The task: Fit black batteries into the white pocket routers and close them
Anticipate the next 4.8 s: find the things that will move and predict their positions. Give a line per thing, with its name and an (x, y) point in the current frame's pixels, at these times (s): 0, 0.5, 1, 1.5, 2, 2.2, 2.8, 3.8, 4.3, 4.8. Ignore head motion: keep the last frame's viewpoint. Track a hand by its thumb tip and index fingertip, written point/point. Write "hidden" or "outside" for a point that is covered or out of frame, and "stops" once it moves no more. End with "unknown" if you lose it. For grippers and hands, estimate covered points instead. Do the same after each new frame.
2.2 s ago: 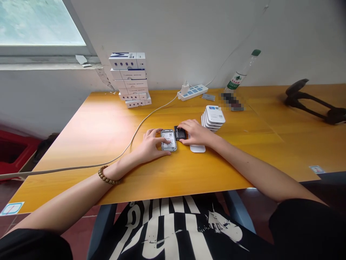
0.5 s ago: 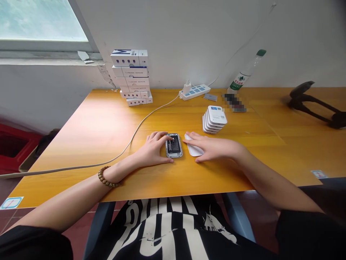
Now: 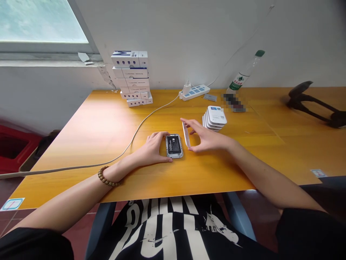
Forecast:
white pocket router body: (175, 146) (173, 147) (174, 148) (176, 149) (174, 154) (173, 152) (171, 140) (218, 113) stops
white router back cover: (186, 135) (173, 145) (174, 147) (176, 149) (174, 153) (173, 151) (171, 139) (218, 110) stops
left hand: (172, 161)/(170, 136) (172, 161)/(171, 135) (173, 161)/(173, 136) (171, 161)/(177, 140) (173, 141)/(168, 146) (171, 139)/(164, 145) (175, 148)/(174, 148) (175, 150)/(173, 154) stops
right hand: (189, 150)/(179, 121) (179, 159)/(169, 136) (179, 159)/(168, 136) (175, 138)/(176, 140) (173, 146)/(178, 145) (172, 150)/(173, 148) (172, 151)/(170, 143) (216, 121)/(211, 103) stops

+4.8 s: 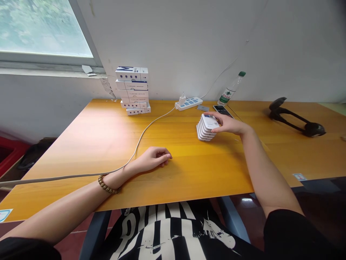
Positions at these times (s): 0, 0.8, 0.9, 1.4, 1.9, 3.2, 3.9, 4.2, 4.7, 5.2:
white pocket router body: (210, 123) (208, 124) (205, 125) (179, 134) (173, 141) stops
white router back cover: (210, 121) (208, 122) (205, 123) (180, 132) (173, 139) stops
stack of white pocket routers: (205, 131) (204, 132) (200, 132) (174, 143) (170, 150) (170, 151) (172, 151) stops
left hand: (172, 156)/(170, 161) (171, 156)/(170, 161) (171, 156)/(170, 160) (155, 132)/(159, 134) (159, 138)/(167, 134) (168, 151)/(167, 138) (167, 149)/(168, 136) (168, 151)/(167, 137) (169, 157)/(168, 137) (168, 159)/(169, 137)
right hand: (209, 131)/(202, 114) (204, 116)/(203, 122) (200, 118)/(200, 123) (172, 129)/(173, 134) (167, 140)/(166, 143) (180, 151)/(173, 134) (181, 152)/(173, 132) (182, 154)/(175, 135) (181, 157)/(172, 138) (182, 158)/(172, 138)

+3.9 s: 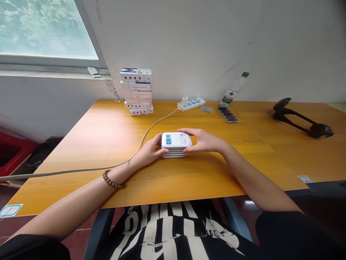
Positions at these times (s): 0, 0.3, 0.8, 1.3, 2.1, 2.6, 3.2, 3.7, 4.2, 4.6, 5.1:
left hand: (170, 149)/(171, 136) (171, 151)/(170, 137) (172, 157)/(171, 138) (171, 159)/(172, 137) (171, 157)/(176, 137) (171, 158)/(174, 137) (170, 155)/(169, 137) (170, 152)/(170, 136) (169, 151)/(170, 137) (169, 149)/(169, 135) (168, 147)/(167, 136)
right hand: (184, 152)/(176, 133) (185, 154)/(177, 136) (184, 157)/(175, 138) (185, 159)/(175, 138) (184, 158)/(173, 139) (184, 160)/(172, 139) (183, 155)/(172, 138) (181, 157)/(172, 138) (180, 152)/(174, 137) stops

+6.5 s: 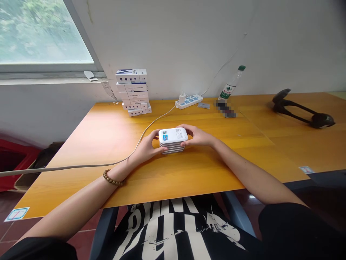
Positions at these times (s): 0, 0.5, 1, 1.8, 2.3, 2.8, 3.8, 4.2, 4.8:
white pocket router body: (173, 137) (173, 137) (173, 137) (173, 137) (173, 132) (172, 119) (172, 117) (177, 130) (169, 144)
white router back cover: (173, 135) (173, 135) (173, 135) (173, 134) (173, 130) (172, 117) (172, 115) (179, 129) (171, 144)
stack of white pocket routers: (173, 147) (172, 147) (172, 146) (173, 146) (173, 143) (170, 128) (170, 125) stops
left hand: (168, 147)/(165, 133) (167, 154)/(165, 133) (166, 153)/(165, 132) (166, 147)/(161, 144) (168, 151)/(167, 140) (165, 148)/(166, 142) (172, 139)/(166, 132) (170, 133)/(166, 127) (172, 154)/(169, 133)
right hand: (179, 146)/(174, 132) (176, 147)/(171, 127) (177, 147)/(171, 128) (179, 157)/(169, 132) (175, 154)/(168, 130) (172, 139)/(168, 124) (172, 128)/(163, 110) (177, 145)/(169, 120) (171, 158)/(164, 134)

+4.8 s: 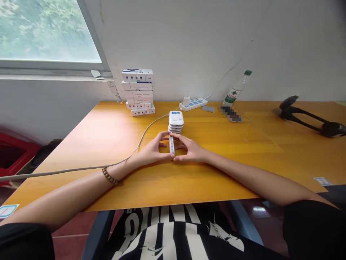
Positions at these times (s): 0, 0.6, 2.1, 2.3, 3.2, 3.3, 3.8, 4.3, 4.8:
white pocket router body: (172, 146) (172, 149) (173, 153) (172, 153) (173, 153) (172, 153) (172, 153) (172, 154) (173, 160)
white router back cover: (174, 146) (173, 148) (175, 153) (174, 152) (175, 153) (174, 153) (174, 153) (177, 152) (190, 151)
left hand: (175, 157)/(173, 135) (176, 161)/(174, 137) (180, 168)/(175, 143) (176, 164)/(175, 141) (175, 164)/(177, 141) (176, 165)/(177, 142) (175, 164)/(176, 141) (177, 166)/(175, 141) (168, 173)/(173, 145)
right hand: (173, 161)/(167, 135) (174, 163)/(165, 136) (178, 164)/(164, 150) (176, 162)/(164, 145) (176, 164)/(162, 148) (175, 164)/(162, 149) (174, 164)/(163, 144) (179, 161)/(164, 146) (190, 151)/(191, 150)

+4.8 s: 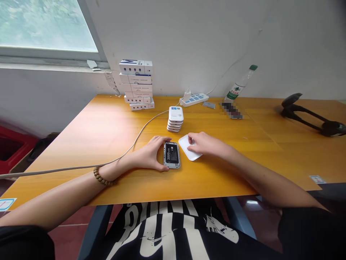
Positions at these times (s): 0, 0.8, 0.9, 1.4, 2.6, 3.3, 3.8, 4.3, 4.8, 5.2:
white pocket router body: (172, 155) (176, 159) (176, 159) (176, 158) (162, 148) (160, 148) (159, 145) stops
black battery: (172, 153) (175, 156) (175, 156) (176, 156) (177, 147) stops
white router back cover: (189, 147) (195, 140) (195, 140) hidden (195, 149) (196, 154) (195, 146) stops
left hand: (167, 169)/(173, 141) (172, 174)/(175, 138) (172, 174)/(176, 138) (170, 174)/(175, 136) (166, 164)/(166, 136) (164, 164)/(165, 137) (165, 160)/(166, 133) stops
right hand: (189, 147)/(190, 146) (175, 148)/(173, 148) (175, 147)/(174, 149) (173, 150)/(176, 148) (185, 145)/(180, 141) (178, 159)/(171, 143) (194, 157)/(184, 140) (193, 156)/(184, 138) (188, 140)/(187, 133) (176, 125)/(170, 108)

